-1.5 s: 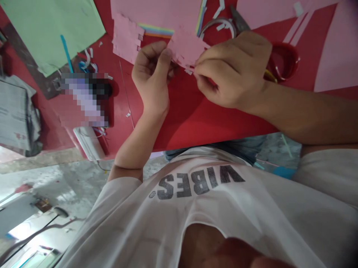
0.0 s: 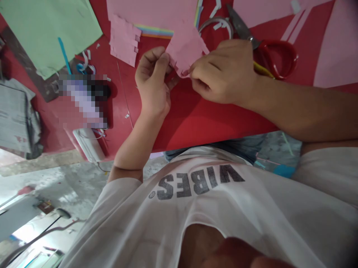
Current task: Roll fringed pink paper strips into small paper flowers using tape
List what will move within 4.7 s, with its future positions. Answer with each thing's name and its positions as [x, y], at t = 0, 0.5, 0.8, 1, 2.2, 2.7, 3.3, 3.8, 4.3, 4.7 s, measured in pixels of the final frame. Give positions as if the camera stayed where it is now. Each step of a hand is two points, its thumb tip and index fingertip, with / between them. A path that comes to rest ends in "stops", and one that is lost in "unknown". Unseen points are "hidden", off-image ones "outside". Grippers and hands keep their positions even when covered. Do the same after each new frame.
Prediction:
fringed pink paper square: [186, 51] [186, 50] [184, 50] [183, 49] [191, 49] [197, 43] [206, 37] [204, 40] stops

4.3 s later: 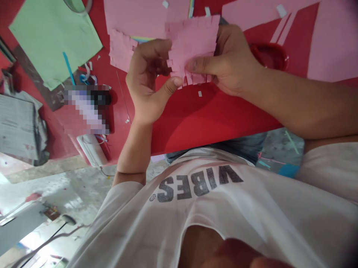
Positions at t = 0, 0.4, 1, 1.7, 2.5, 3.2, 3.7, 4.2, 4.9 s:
fringed pink paper square: [192, 51] [192, 50] [191, 58] [189, 67] [191, 84] [193, 60] [193, 59] [193, 62] [180, 87]
left hand: [177, 100]/[165, 46] [180, 97]/[165, 47] [165, 73]/[164, 54] unknown
right hand: [187, 70]/[190, 59] [187, 70]/[191, 61] [185, 77]/[183, 62] [189, 76]/[200, 75] [191, 72]/[189, 72] [206, 36]/[211, 55] [210, 40]/[207, 55] [205, 41]/[203, 55] [185, 89]/[181, 59]

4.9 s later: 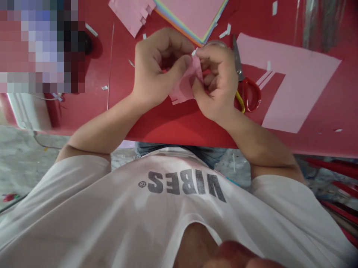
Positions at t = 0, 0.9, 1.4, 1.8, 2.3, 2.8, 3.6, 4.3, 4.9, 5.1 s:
fringed pink paper square: [186, 79] [185, 81] [194, 72] [205, 61] [204, 64] [202, 65] [198, 69] [194, 74] [193, 85] [193, 83]
left hand: [188, 61]/[192, 52] [183, 64]/[193, 59] [186, 61]/[189, 40] [189, 69]/[189, 39] [190, 64]/[188, 54] [189, 56]/[189, 52] [188, 58]/[188, 54] [190, 62]/[190, 42] [193, 78]/[196, 67] [192, 78]/[195, 69]
right hand: [190, 83]/[199, 52] [191, 86]/[196, 62] [211, 68]/[216, 48] [224, 54]/[235, 35] [223, 58]/[230, 39] [218, 59]/[227, 40] [214, 65]/[220, 43] [208, 70]/[221, 40] [205, 86]/[218, 43] [203, 81]/[219, 42]

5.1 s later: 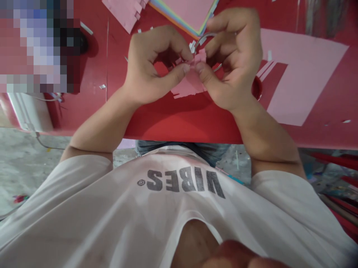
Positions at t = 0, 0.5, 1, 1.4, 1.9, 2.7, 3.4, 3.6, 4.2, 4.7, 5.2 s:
fringed pink paper square: [189, 76] [187, 74] [188, 75] [188, 74] [191, 63] [191, 64] [192, 63] [192, 63] [190, 68] [189, 70] [189, 71]
left hand: [187, 71]/[190, 61] [185, 57]/[186, 51] [189, 66]/[187, 55] [189, 65]/[187, 55] [185, 52]/[184, 42] [185, 65]/[183, 45] [183, 53]/[184, 46] [184, 56]/[183, 46] [187, 65]/[190, 46] [186, 63]/[188, 49] [186, 67]/[187, 49]
right hand: [197, 72]/[212, 29] [196, 71]/[212, 27] [197, 70]/[209, 31] [198, 68]/[211, 32] [205, 58]/[224, 23] [205, 59]/[223, 25] [206, 57]/[224, 25] [206, 57]/[221, 26] [202, 61]/[212, 31] [202, 63]/[208, 34] [199, 66]/[206, 37]

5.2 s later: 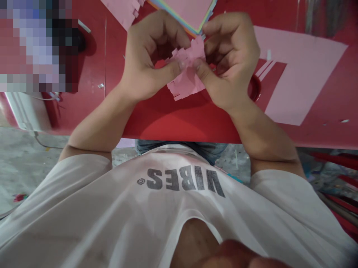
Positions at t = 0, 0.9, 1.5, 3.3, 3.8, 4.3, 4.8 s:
fringed pink paper square: [187, 70] [177, 94] stops
thin white tape roll: hidden [208, 52] [215, 17] [220, 54] hidden hidden hidden
small piece of white tape: hidden hidden hidden [131, 13] [156, 36] [179, 57] [200, 75]
left hand: [185, 66]/[186, 48] [184, 90]/[196, 73] [188, 91]/[199, 23] [130, 35]/[115, 1] unknown
right hand: [198, 65]/[205, 35] [199, 79]/[206, 65] [201, 59]/[203, 56] [202, 70]/[209, 68] [200, 70]/[207, 70] [221, 71]/[213, 63] [204, 87]/[203, 81]

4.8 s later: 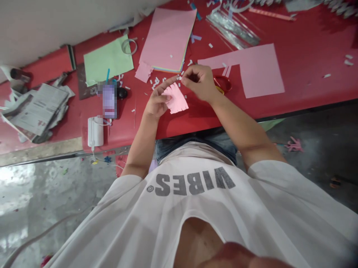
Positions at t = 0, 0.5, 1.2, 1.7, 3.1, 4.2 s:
fringed pink paper square: [176, 98] [178, 99] [180, 103] [169, 103] [184, 98] [186, 98]
small piece of white tape: [180, 77] [179, 77] [179, 83] [171, 84] [173, 57] [176, 56]
left hand: [170, 96]/[176, 80] [173, 98]/[174, 74] [175, 102]/[181, 84] [165, 96]/[173, 81] [174, 84]/[174, 58] [177, 83]/[175, 59]
right hand: [181, 79]/[184, 82] [184, 78]/[186, 82] [180, 81]/[186, 84] [182, 75]/[192, 78] [171, 52]/[184, 46] [175, 61]/[186, 56]

